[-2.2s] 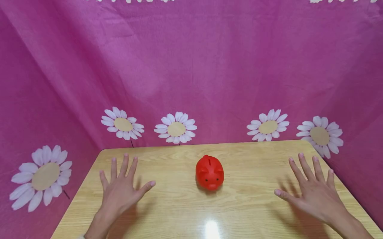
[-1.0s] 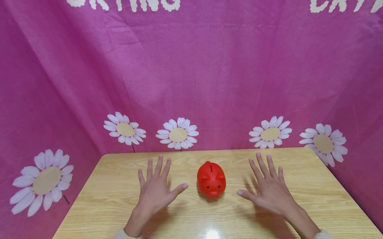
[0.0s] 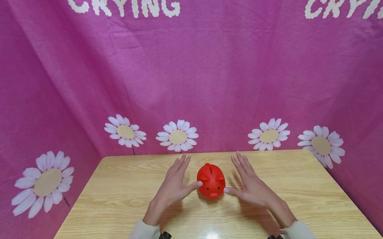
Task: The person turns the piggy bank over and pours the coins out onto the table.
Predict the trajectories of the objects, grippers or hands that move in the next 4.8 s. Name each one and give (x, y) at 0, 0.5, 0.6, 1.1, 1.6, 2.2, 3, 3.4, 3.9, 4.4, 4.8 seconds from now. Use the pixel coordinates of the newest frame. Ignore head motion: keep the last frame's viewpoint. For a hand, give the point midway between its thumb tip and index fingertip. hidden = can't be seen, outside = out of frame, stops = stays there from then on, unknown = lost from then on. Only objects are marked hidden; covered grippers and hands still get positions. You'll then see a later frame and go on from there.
red piggy bank: (211, 182) (211, 182) (211, 182) (211, 182) (211, 182) (211, 181) (211, 175) (211, 171) stops
left hand: (198, 166) (202, 168) (203, 169) (204, 171) (206, 174) (207, 177) (206, 169) (206, 166) (207, 168) (204, 165) (205, 164)
right hand: (229, 169) (224, 168) (224, 170) (223, 174) (221, 176) (219, 178) (220, 171) (222, 167) stops

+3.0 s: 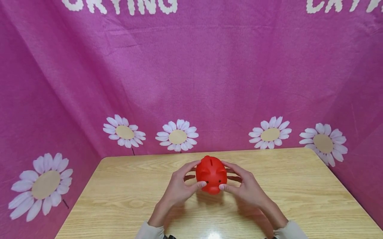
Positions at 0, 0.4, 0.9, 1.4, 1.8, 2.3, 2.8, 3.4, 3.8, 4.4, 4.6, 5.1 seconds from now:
black round piggy bank plug: hidden hidden hidden hidden hidden hidden hidden (210, 189) (210, 189) (214, 185) (215, 184) (213, 180)
right hand: (220, 171) (222, 166) (223, 166) (222, 166) (222, 167) (223, 165) (222, 165) (220, 168) (220, 169) (223, 165) stops

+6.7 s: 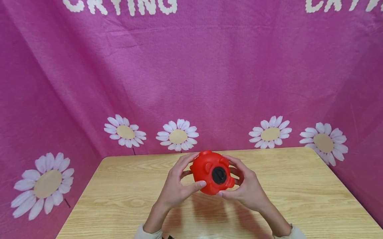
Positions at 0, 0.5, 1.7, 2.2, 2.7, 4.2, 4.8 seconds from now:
left hand: (205, 165) (210, 171) (207, 168) (207, 168) (208, 168) (211, 173) (212, 174)

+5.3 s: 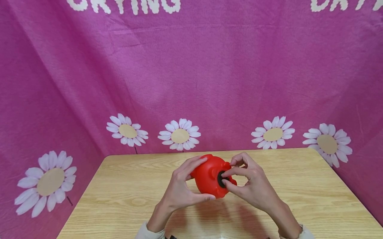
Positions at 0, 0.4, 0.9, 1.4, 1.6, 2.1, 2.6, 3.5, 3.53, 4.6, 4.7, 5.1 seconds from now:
red piggy bank: (212, 175) (212, 175) (211, 174) (211, 175) (211, 175) (211, 174) (211, 174) (206, 170) stops
black round piggy bank plug: (222, 179) (222, 178) (222, 178) (222, 178) (222, 178) (221, 178) (221, 177) (233, 172) (233, 171) (258, 177) (260, 178) (264, 180)
left hand: (214, 174) (213, 173) (213, 173) (213, 173) (213, 173) (213, 173) (211, 172) (207, 169) (207, 169) (204, 168) stops
right hand: (224, 178) (224, 177) (224, 177) (224, 178) (224, 178) (224, 177) (226, 175) (235, 170) (235, 170) (259, 176) (260, 177) (264, 179)

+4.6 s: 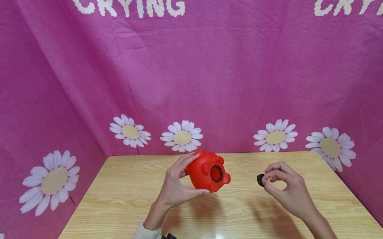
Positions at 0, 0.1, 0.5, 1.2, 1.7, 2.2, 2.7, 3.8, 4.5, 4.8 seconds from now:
red piggy bank: (207, 171) (207, 171) (207, 171) (206, 171) (206, 171) (206, 171) (206, 171) (209, 173) (213, 177) (213, 178)
black round piggy bank plug: (261, 180) (262, 180) (266, 183) (267, 191) (266, 193) (265, 201) stops
right hand: (261, 178) (263, 179) (266, 182) (267, 189) (267, 190) (265, 193) (264, 191) (240, 176) (227, 165) (225, 165)

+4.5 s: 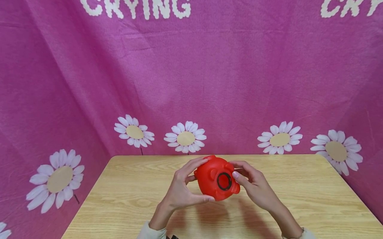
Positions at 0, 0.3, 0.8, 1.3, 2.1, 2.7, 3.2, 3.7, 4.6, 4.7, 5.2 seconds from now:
red piggy bank: (216, 178) (217, 179) (218, 177) (221, 170) (215, 173) stops
left hand: (213, 175) (214, 176) (212, 174) (212, 168) (207, 161) (208, 162) (211, 167) (213, 170) (208, 163) stops

